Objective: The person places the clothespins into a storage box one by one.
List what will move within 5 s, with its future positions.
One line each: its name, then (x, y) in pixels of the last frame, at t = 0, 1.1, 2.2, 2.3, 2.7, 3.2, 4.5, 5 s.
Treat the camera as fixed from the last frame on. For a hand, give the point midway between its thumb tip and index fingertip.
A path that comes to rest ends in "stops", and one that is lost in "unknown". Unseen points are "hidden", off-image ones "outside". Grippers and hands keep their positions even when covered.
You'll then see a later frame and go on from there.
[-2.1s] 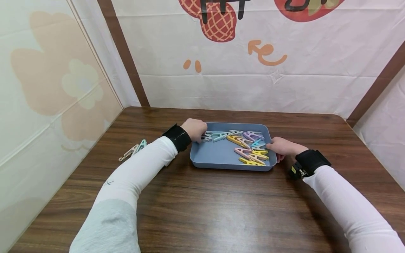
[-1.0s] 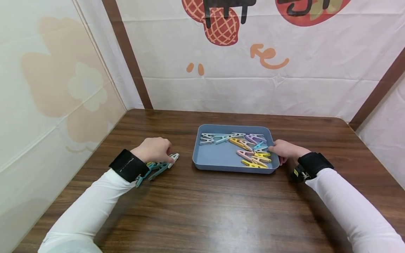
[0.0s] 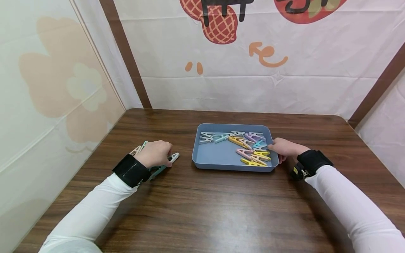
white clothespin: (173, 158) (180, 145) (212, 145) stops
left hand: (162, 161) (170, 148) (199, 147) (199, 147) (199, 148) (199, 147) (158, 152) (160, 150)

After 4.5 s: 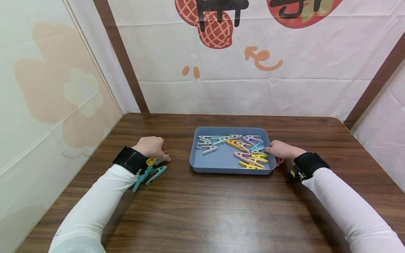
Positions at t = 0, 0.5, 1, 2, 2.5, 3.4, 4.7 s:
pale gray clothespin: (159, 161) (161, 160) (172, 142) hidden hidden hidden (203, 156)
left hand: (156, 156) (157, 154) (166, 144) (199, 142) (203, 154) (198, 156) (139, 146)

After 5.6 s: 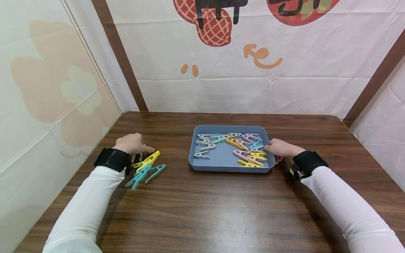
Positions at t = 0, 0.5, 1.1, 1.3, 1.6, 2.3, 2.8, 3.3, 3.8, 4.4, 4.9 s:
mint green clothespin: (144, 148) (146, 147) (151, 145) (157, 140) (177, 133) (226, 142) (234, 148) stops
left hand: (140, 151) (138, 151) (139, 150) (147, 145) (167, 137) (214, 142) (222, 146) (224, 146) (219, 143) (170, 138) (153, 169)

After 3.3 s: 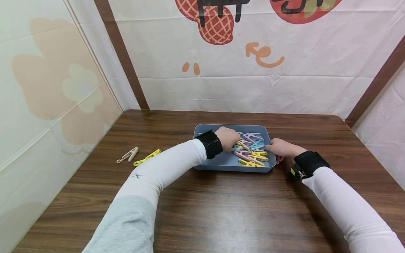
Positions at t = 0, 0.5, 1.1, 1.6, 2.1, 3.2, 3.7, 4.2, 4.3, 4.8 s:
dark teal clothespin: (156, 170) (156, 170) (156, 170) (156, 170) (158, 171) (179, 147) (206, 138) (221, 147) stops
left hand: (225, 145) (220, 143) (170, 137) (153, 168) (148, 175) (168, 152) (196, 143) (208, 149) stops

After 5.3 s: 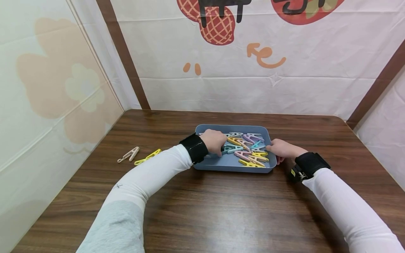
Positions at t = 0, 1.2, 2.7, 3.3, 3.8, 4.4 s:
beige clothespin: (130, 155) (130, 155) (133, 153) (148, 139) (188, 136) (208, 155)
left hand: (213, 151) (149, 137) (122, 157) (139, 142) (177, 139) (197, 156)

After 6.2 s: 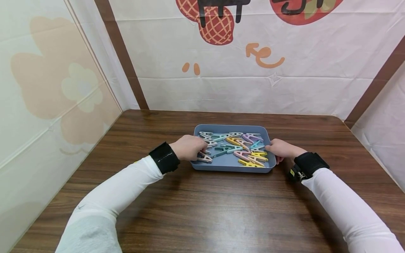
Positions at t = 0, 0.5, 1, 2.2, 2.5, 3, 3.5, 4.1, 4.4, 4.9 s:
yellow clothespin: (153, 155) (153, 155) (155, 154) (166, 143) (183, 139) (204, 154) (205, 161) stops
left hand: (192, 154) (165, 139) (147, 156) (156, 147) (173, 144) (192, 156) (192, 161) (191, 160) (192, 160) (185, 150)

